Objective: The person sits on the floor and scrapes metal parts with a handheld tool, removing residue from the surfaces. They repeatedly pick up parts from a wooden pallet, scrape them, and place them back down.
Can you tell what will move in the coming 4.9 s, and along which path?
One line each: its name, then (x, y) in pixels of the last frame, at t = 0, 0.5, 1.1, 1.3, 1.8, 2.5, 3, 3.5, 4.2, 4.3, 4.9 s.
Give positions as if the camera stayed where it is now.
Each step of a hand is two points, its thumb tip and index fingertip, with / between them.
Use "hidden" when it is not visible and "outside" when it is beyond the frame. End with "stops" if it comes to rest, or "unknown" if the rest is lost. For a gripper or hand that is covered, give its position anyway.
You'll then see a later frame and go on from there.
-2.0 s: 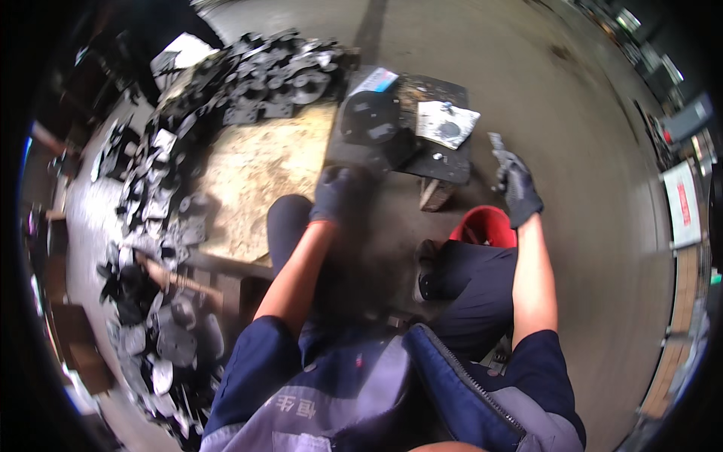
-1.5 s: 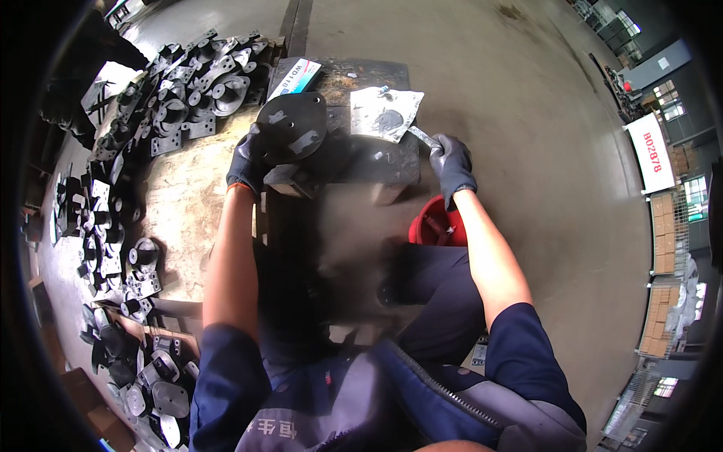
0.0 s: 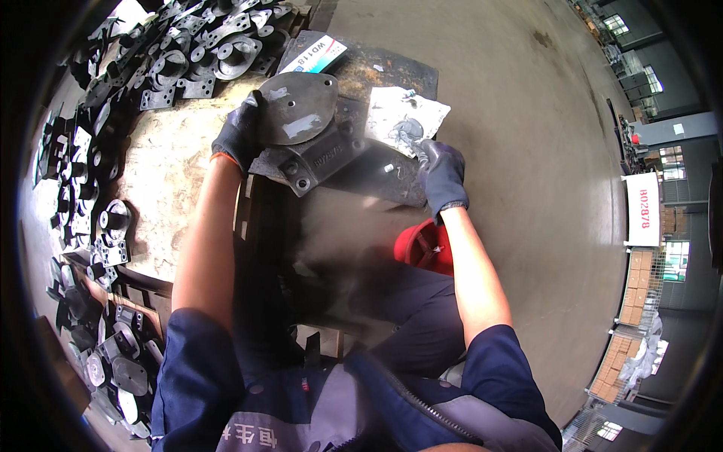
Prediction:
flat metal scraper: (419, 147) (418, 144) (407, 135) (363, 143) (326, 161) (325, 167) (330, 163) (354, 156) (328, 161) (332, 161) (352, 159)
left hand: (260, 95)/(266, 109) (261, 92)/(271, 110) (275, 102)/(271, 96) (274, 102)/(271, 100) (268, 90)/(277, 101) (268, 82)/(276, 99) (267, 85)/(274, 101) (272, 86)/(277, 97) (271, 86)/(278, 98) (269, 84)/(278, 97) (266, 82)/(274, 104)
right hand: (424, 153)/(428, 150) (426, 150)/(427, 145) (421, 150)/(418, 151) (391, 152)/(384, 152) (353, 167)/(347, 149) (344, 169)/(353, 166) (348, 162)/(363, 162) (384, 157)/(366, 149) (349, 166)/(359, 162) (351, 168)/(361, 163) (380, 177)/(370, 158)

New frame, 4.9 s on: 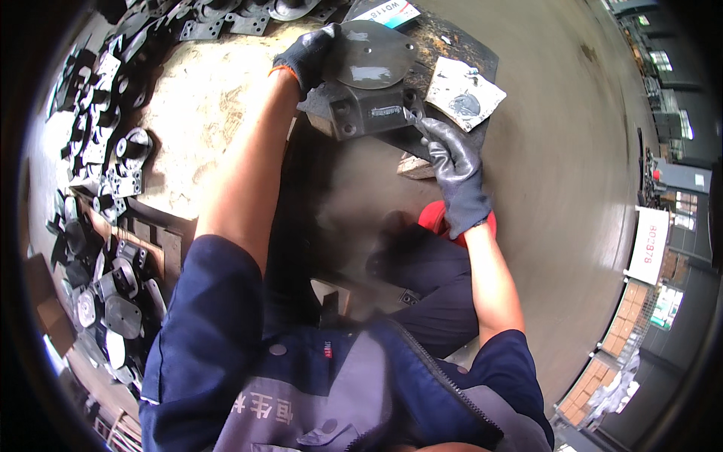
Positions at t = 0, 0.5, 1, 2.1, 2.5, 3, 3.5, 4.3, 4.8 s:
flat metal scraper: (412, 119) (410, 120) (401, 119) (402, 119) (407, 121) (391, 121) (387, 128) (482, 128) (480, 121)
left hand: (337, 25)/(339, 49) (338, 25)/(338, 51) (340, 31)/(336, 50) (339, 29)/(336, 48) (338, 24)/(339, 49) (338, 21)/(342, 44) (338, 30)/(333, 48) (322, 26)/(330, 41) (331, 27)/(335, 46)
right hand: (435, 142)/(431, 122) (411, 145)/(414, 130) (410, 141)/(408, 132) (412, 140)/(413, 132) (406, 143)/(412, 132) (397, 143)/(400, 133) (405, 157)/(405, 144) (488, 139)/(490, 131) (484, 138)/(482, 132)

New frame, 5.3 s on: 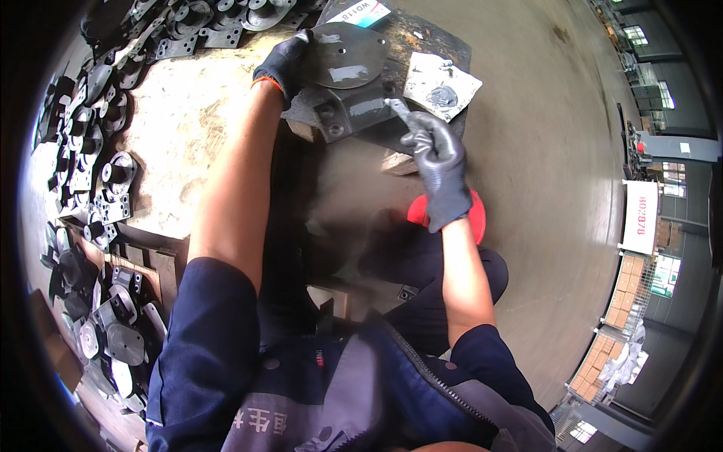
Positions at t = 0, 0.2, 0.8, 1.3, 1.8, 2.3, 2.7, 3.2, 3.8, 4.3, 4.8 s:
flat metal scraper: (398, 108) (387, 110) (389, 117) (384, 115) (371, 117) (359, 124) (382, 127) (385, 119) (380, 116) (370, 118) (359, 123)
right hand: (421, 136)/(416, 115) (409, 136)/(400, 113) (394, 152)/(398, 128) (390, 144)/(392, 124) (376, 147)/(379, 131) (371, 146)/(368, 141) (386, 149)/(389, 133) (394, 147)/(399, 134) (387, 141)/(391, 126) (375, 145)/(379, 133) (372, 146)/(368, 139)

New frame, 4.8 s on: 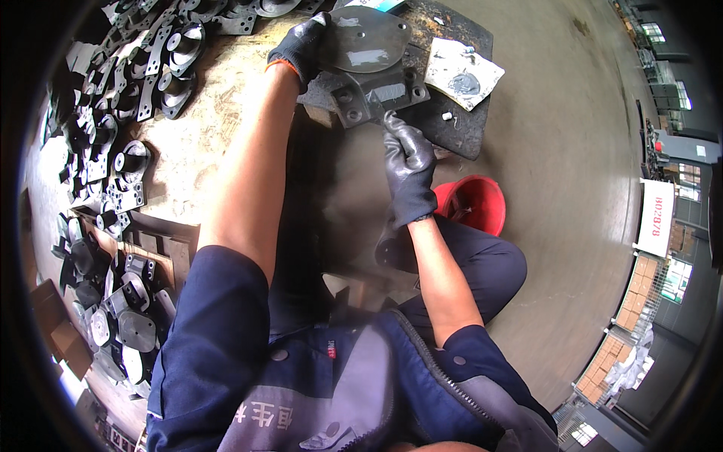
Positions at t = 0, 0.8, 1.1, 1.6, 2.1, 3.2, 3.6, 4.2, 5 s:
flat metal scraper: (381, 108) (487, 89) (524, 68) (510, 52) (486, 49) (487, 39) (537, 57) (564, 121) (548, 103)
black metal bracket with gray smears: (366, 56) (362, 57) (378, 58) (296, 73) (98, 323) hidden hidden hidden hidden
black metal bracket with oval plate: (172, 90) (172, 90) (172, 90) (172, 90) (172, 90) (172, 90) (172, 90) (164, 96) (210, 149)
left hand: (329, 7)/(333, 33) (340, 34)/(329, 39) (361, 46)/(358, 38) (282, 58)/(277, 69) (91, 323)/(97, 321) (123, 380)/(130, 381) (138, 283)/(137, 285) (186, 81)/(167, 81) (223, 146)/(215, 143)
right hand: (394, 132)/(390, 126) (497, 119)/(480, 114) (526, 105)/(512, 84) (519, 82)/(505, 66) (509, 70)/(490, 51) (498, 60)/(489, 55) (541, 93)/(523, 70) (566, 154)/(559, 136) (552, 135)/(546, 117)

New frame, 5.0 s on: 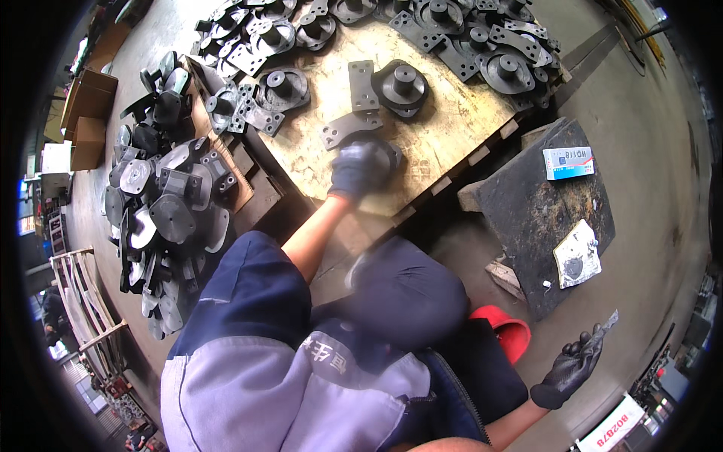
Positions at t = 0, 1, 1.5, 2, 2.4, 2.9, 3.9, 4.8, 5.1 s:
flat metal scraper: (609, 323) (611, 300) (611, 303) (603, 303) (604, 300) (604, 292) (604, 314) (597, 328) (579, 314)
black metal bracket with oval plate: (364, 149) (308, 143) (313, 142) (322, 160) (319, 163) (320, 162) (365, 171) (521, 184) (522, 183)
left hand: (379, 160)/(374, 150) (265, 134)/(287, 140) (289, 142)/(299, 139) (312, 160)/(292, 146) (393, 188)/(388, 165) (366, 216)/(369, 203) (359, 160)/(343, 156) (527, 153)/(517, 156) (521, 145)/(508, 153)
right hand: (594, 346)/(600, 329) (596, 326)/(600, 308) (594, 329)/(598, 311) (589, 330)/(591, 310) (592, 330)/(595, 308) (592, 320)/(595, 300) (588, 335)/(592, 318) (584, 346)/(587, 332) (571, 328)/(567, 322)

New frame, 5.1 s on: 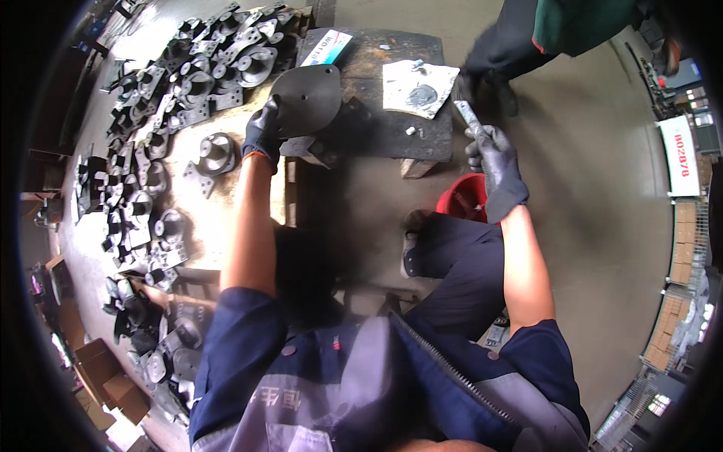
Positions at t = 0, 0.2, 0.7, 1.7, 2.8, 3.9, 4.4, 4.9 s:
flat metal scraper: (468, 116) (454, 117) (457, 106) (455, 108) (447, 108) (432, 100) (426, 107) (339, 126)
left hand: (273, 97)/(284, 107) (276, 96)/(283, 100) (275, 95)/(284, 96) (274, 96)/(283, 95) (276, 94)/(283, 94) (275, 89)/(285, 95) (277, 84)/(287, 91) (281, 82)/(291, 92)
right hand: (478, 133)/(470, 134) (468, 131)/(464, 130) (467, 110)/(467, 109) (465, 113)/(464, 110) (455, 115)/(450, 106) (443, 114)/(443, 106) (446, 119)/(441, 108) (374, 131)/(354, 121)

